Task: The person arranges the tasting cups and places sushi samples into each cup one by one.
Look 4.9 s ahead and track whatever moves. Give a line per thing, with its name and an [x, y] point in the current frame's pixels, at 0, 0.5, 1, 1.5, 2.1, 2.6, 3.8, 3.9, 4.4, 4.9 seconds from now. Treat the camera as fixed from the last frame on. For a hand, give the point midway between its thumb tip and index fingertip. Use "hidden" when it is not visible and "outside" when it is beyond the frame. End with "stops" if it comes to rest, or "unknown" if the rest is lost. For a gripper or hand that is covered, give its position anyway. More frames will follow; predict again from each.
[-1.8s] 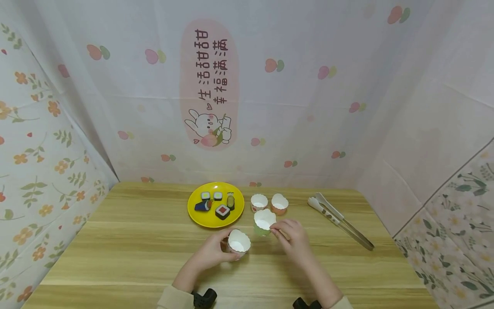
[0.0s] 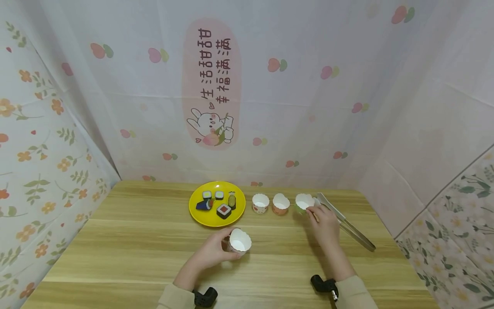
right hand: [310, 211] [308, 210] [308, 212] [307, 212] [306, 211] [308, 209] [287, 223] [284, 224] [273, 237] [263, 247]

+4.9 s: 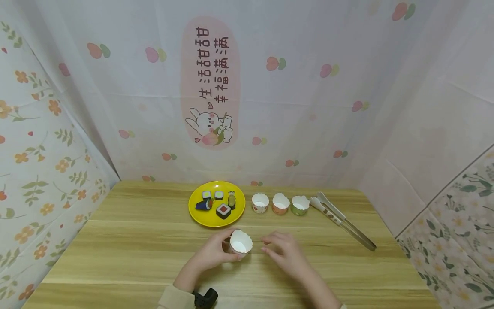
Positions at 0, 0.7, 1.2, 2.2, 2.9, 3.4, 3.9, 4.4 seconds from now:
pink paper cup: [241, 242] [242, 244] [243, 245] [246, 243] [250, 237] [258, 228] [261, 225] [262, 225]
right hand: [263, 247] [253, 254] [253, 258] [256, 254] [261, 249] [268, 238] [269, 234] [270, 234]

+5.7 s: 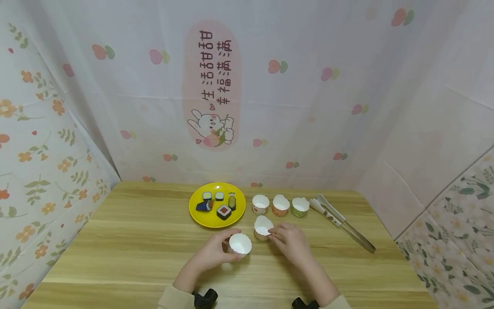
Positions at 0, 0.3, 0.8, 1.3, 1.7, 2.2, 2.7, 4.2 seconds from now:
white patterned paper cup: [240, 245] [240, 245] [242, 246] [243, 247] [245, 247] [247, 247] [258, 239] [288, 220]
left hand: [244, 246] [245, 245] [247, 246] [248, 247] [249, 248] [249, 246] [231, 234] [189, 212]
right hand: [272, 236] [267, 241] [257, 254] [254, 260] [255, 260] [258, 257] [269, 250] [298, 229]

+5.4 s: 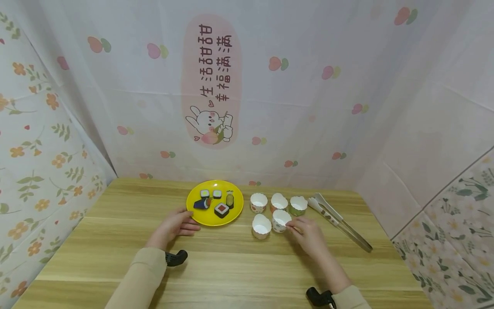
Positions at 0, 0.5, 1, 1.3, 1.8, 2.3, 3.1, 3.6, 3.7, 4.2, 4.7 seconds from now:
right hand: [289, 229] [287, 230] [289, 232] [289, 233] [290, 232] [295, 230] [316, 222] [328, 220] [330, 219] [338, 222] [344, 224]

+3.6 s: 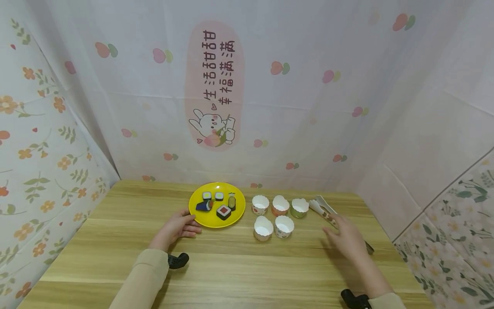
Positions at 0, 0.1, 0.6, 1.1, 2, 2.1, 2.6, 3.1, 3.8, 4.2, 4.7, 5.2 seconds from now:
metal serving tongs: [341, 223] [341, 223] [341, 223] [343, 225] [343, 224] [342, 224] [343, 225] [344, 225] [345, 222] [341, 219] [331, 216] [318, 215]
right hand: [329, 222] [331, 221] [340, 224] [346, 226] [348, 228] [347, 228] [349, 229] [350, 229] [351, 227] [347, 224] [337, 218] [324, 218]

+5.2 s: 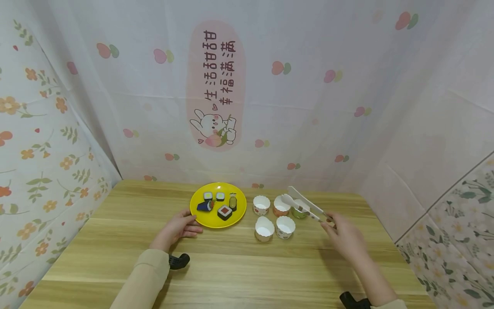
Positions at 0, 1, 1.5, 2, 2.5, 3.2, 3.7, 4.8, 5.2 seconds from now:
metal serving tongs: [320, 215] [291, 219] [274, 220] [261, 220] [256, 221] [255, 222] [252, 222] stops
right hand: [326, 219] [297, 224] [278, 222] [269, 226] [262, 226] [260, 227] [257, 229] [253, 231] [253, 231]

